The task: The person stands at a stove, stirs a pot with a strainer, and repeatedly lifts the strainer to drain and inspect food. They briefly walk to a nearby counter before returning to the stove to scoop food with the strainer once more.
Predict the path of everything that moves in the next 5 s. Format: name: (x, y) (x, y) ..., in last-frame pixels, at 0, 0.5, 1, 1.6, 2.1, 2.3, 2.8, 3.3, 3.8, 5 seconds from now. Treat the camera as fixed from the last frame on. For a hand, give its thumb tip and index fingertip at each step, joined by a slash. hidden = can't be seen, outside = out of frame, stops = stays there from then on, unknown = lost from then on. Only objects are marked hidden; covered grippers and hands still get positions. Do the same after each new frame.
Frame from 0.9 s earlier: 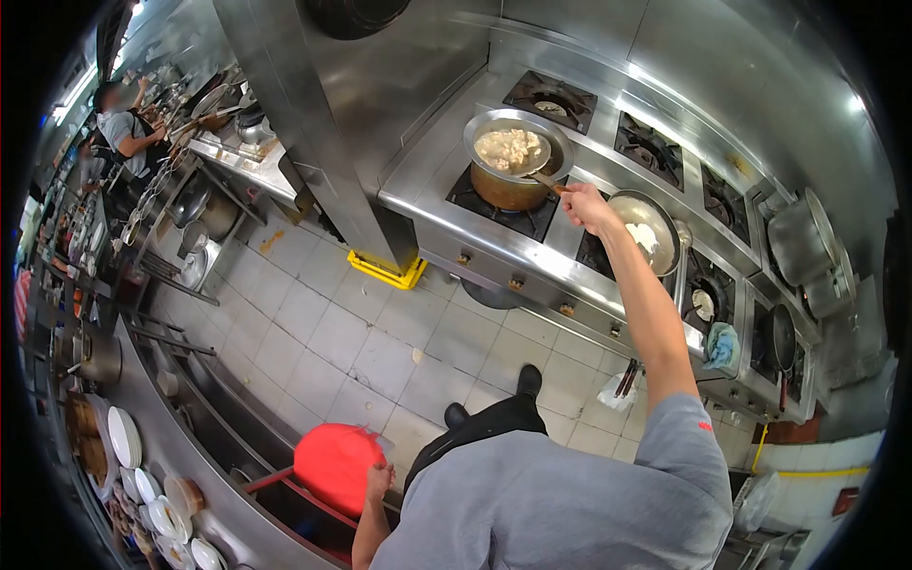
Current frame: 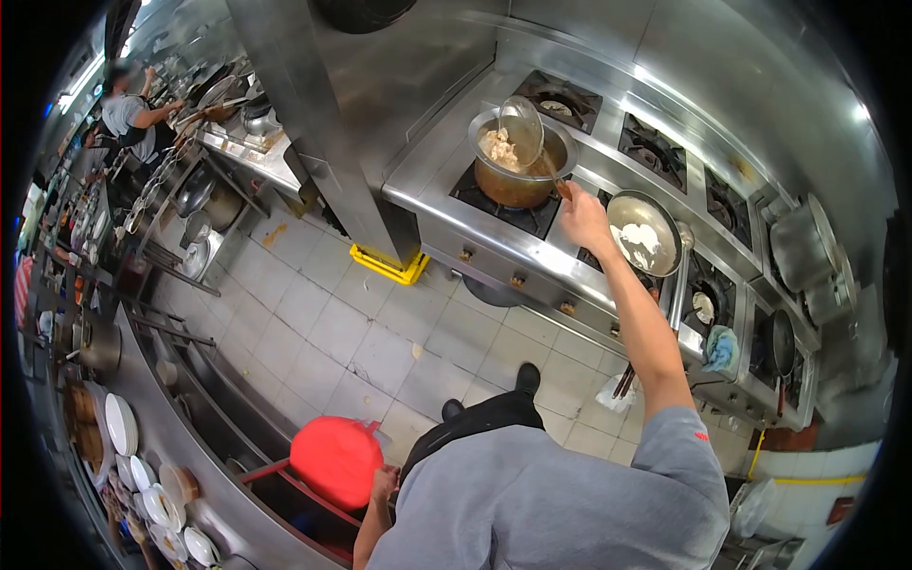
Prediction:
wire strainer with wooden handle: (530, 142) (537, 135) (543, 151) (527, 158) (527, 151) (528, 147) (548, 135) (528, 156) (531, 160) (545, 171)
right hand: (570, 203)/(570, 186) (601, 203)/(597, 182) (570, 173)/(577, 182) (560, 192)/(557, 194) (563, 205)/(565, 201) (565, 207)/(566, 200) (602, 196)/(602, 188) (605, 195)/(601, 192) (585, 184)/(592, 188) (547, 415)/(549, 422)

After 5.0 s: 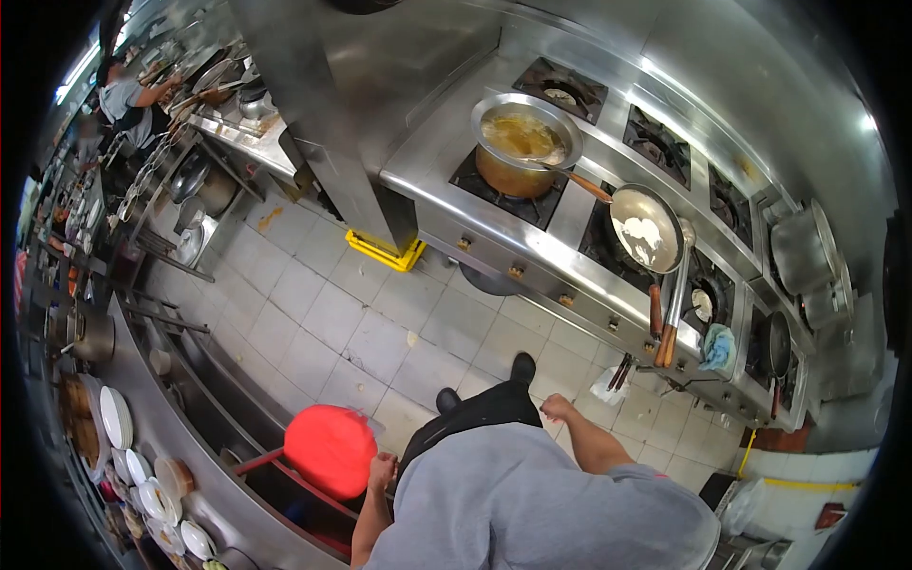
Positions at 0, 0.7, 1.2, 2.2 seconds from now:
right hand: (543, 409)/(546, 415) (529, 398)/(530, 400) (536, 399)/(539, 406) (545, 407)/(548, 413)

